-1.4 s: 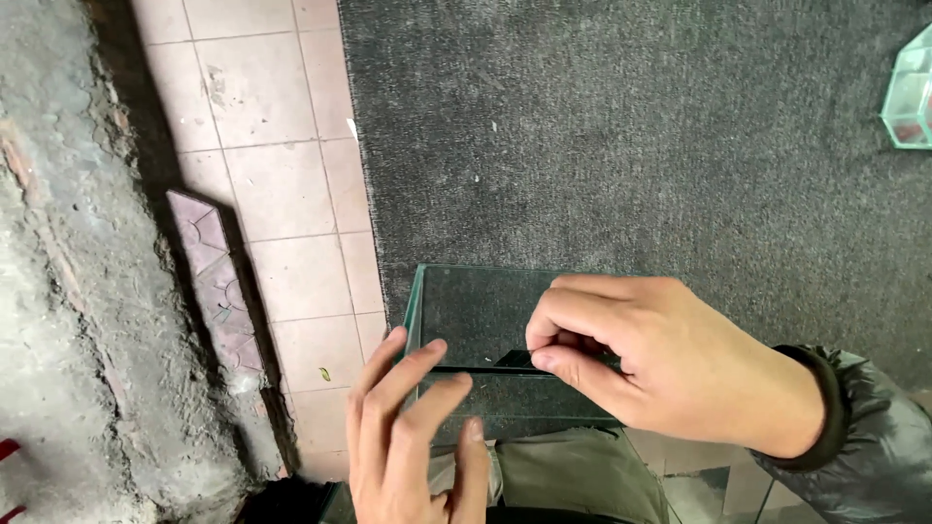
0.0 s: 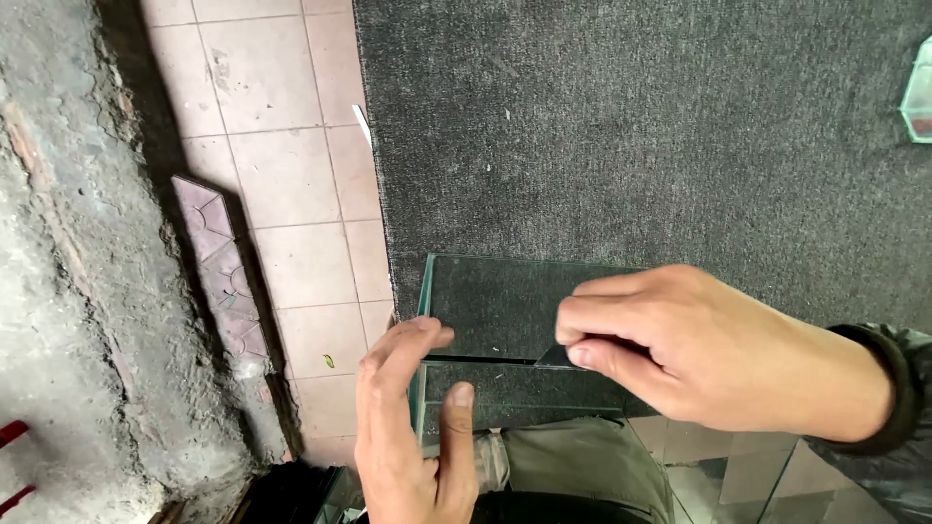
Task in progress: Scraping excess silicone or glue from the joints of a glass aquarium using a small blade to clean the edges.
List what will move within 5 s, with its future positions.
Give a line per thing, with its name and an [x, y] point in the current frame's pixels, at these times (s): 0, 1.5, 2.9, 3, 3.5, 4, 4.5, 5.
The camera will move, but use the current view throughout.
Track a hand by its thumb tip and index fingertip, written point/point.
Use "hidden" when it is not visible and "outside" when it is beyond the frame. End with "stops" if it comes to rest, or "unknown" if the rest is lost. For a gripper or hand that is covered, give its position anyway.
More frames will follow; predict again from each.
rectangular glass aquarium: [575, 393] [561, 394] [561, 394] [560, 396] [565, 396] [587, 399] [594, 389] [590, 406]
small dark scraper blade: [561, 357] [567, 347] [560, 359] [542, 360] [564, 360] [686, 349] [624, 402] [612, 413]
left hand: [448, 381]/[433, 329] [382, 412]/[367, 313] [417, 398]/[374, 306] [417, 400]/[374, 307] [411, 395]/[373, 308] [478, 402]/[536, 351] [517, 404]/[545, 388] [539, 352]/[538, 367]
right hand: [565, 349]/[590, 364] [588, 337]/[601, 350] [578, 358]/[592, 363] [557, 356]/[574, 361] [584, 362]/[599, 364] [707, 352]/[692, 350] [641, 403]/[637, 410] [623, 406]/[605, 403]

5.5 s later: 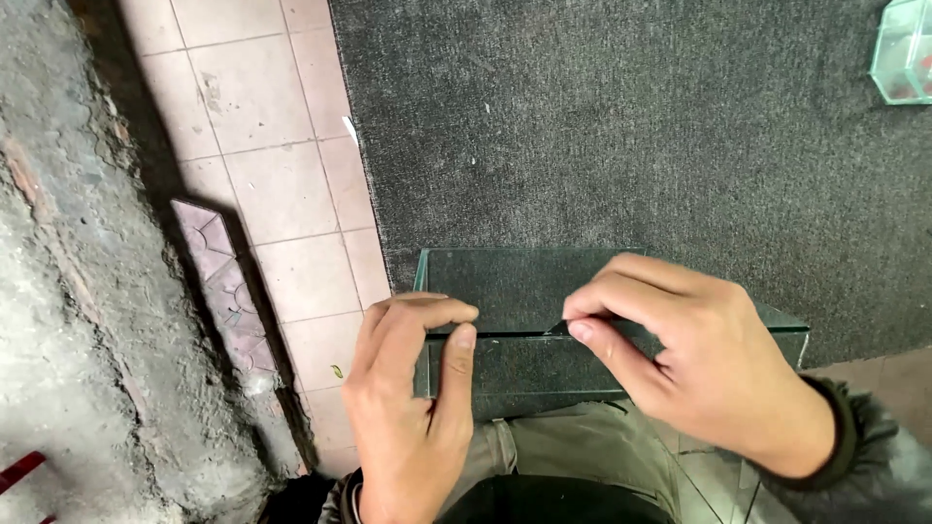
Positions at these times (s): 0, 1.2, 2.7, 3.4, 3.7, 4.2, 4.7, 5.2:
rectangular glass aquarium: [571, 371] [510, 365] [549, 359] [537, 354] [546, 355] [554, 357] stops
small dark scraper blade: [565, 329] [494, 332] [586, 336] [492, 332] [487, 333] [542, 332] [577, 332] [551, 336]
left hand: [460, 324]/[470, 318] [376, 332]/[402, 273] [387, 326]/[400, 270] stops
right hand: [577, 317]/[577, 328] [505, 326]/[539, 324] [598, 326]/[623, 335] [505, 334]/[537, 324] [498, 334]/[540, 324] [555, 332]/[592, 330] [586, 328]/[636, 332] [553, 329]/[616, 325]

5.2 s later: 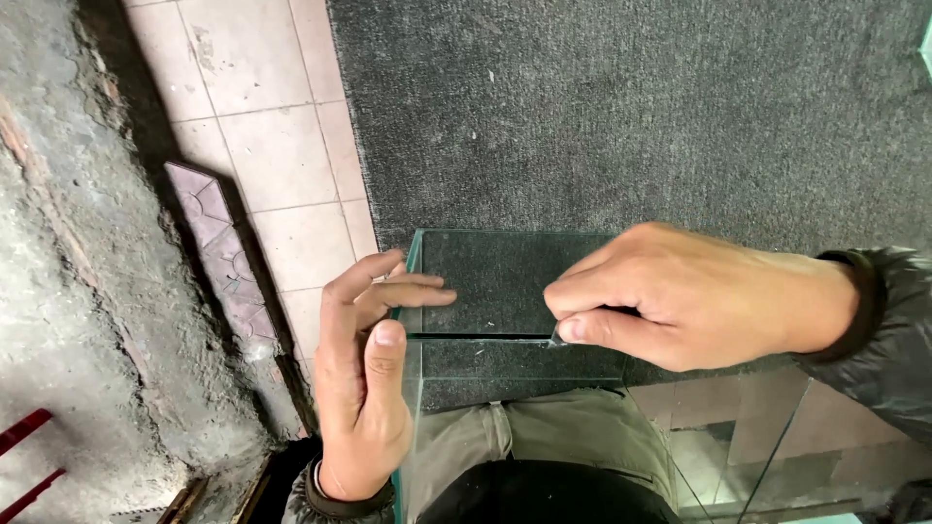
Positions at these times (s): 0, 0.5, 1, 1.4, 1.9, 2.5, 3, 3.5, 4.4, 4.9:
rectangular glass aquarium: [565, 368] [562, 365] [565, 365] [569, 362] [555, 357] [555, 358] [553, 355] [542, 353] [555, 354] [561, 354]
small dark scraper blade: [558, 336] [565, 330] [550, 334] [533, 333] [563, 332] [524, 333] [505, 332] [553, 332] [571, 327] [546, 330]
right hand: [560, 330]/[629, 328] [576, 321]/[629, 332] [562, 322]/[619, 333] [537, 327]/[601, 330] [568, 328]/[629, 333] [532, 323]/[599, 328] [517, 322]/[568, 335] [558, 322]/[627, 325] [582, 319]/[638, 333] [557, 320]/[612, 335]

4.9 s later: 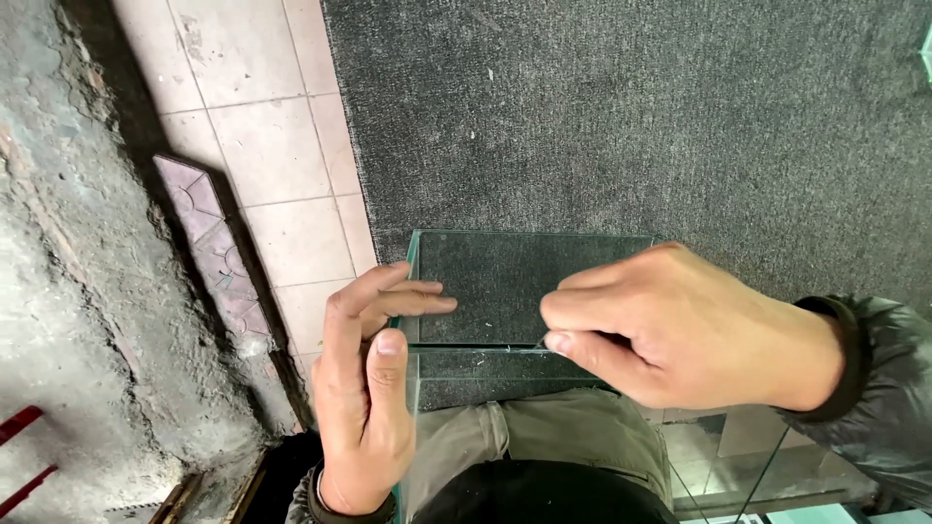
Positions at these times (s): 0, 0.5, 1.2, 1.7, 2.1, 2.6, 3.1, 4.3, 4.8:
rectangular glass aquarium: [559, 371] [567, 380] [580, 376] [578, 382] [606, 412] [627, 446] [598, 503] hidden hidden
small dark scraper blade: [543, 342] [566, 344] [570, 346] [551, 339] [751, 322] [770, 323] hidden hidden hidden
left hand: [381, 334]/[405, 275] [438, 341]/[451, 308] [537, 346]/[514, 333] [537, 349]/[515, 332] [492, 361]/[561, 355] [509, 361]/[568, 351] [535, 352]/[540, 354] unknown
right hand: [555, 332]/[611, 347] [578, 334]/[636, 354] [579, 338]/[642, 356] [564, 328]/[623, 349] [762, 305]/[791, 377] [793, 330]/[759, 376] [812, 332]/[771, 380] unknown

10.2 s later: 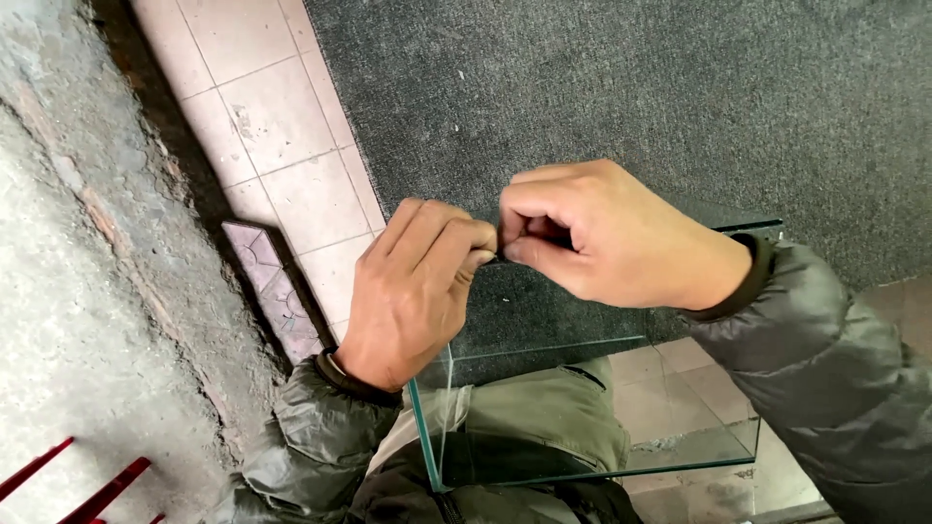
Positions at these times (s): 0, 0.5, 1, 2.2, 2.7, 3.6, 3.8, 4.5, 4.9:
rectangular glass aquarium: [574, 342] [583, 349] [583, 349] [577, 346] [506, 276] [491, 259] [491, 252] [479, 220] [511, 173]
small dark scraper blade: [504, 253] [857, 219] hidden [771, 393] [740, 329] [677, 198] [671, 182] [653, 141] [629, 176]
left hand: [478, 237]/[484, 249] [280, 307]/[282, 279] unknown
right hand: [517, 244]/[530, 256] [865, 182]/[866, 200] [876, 329]/[844, 356] [804, 380]/[770, 405] [728, 389]/[694, 380] [677, 174]/[666, 182] [664, 152]/[658, 169] [659, 122]/[660, 166] [641, 167]/[646, 202]

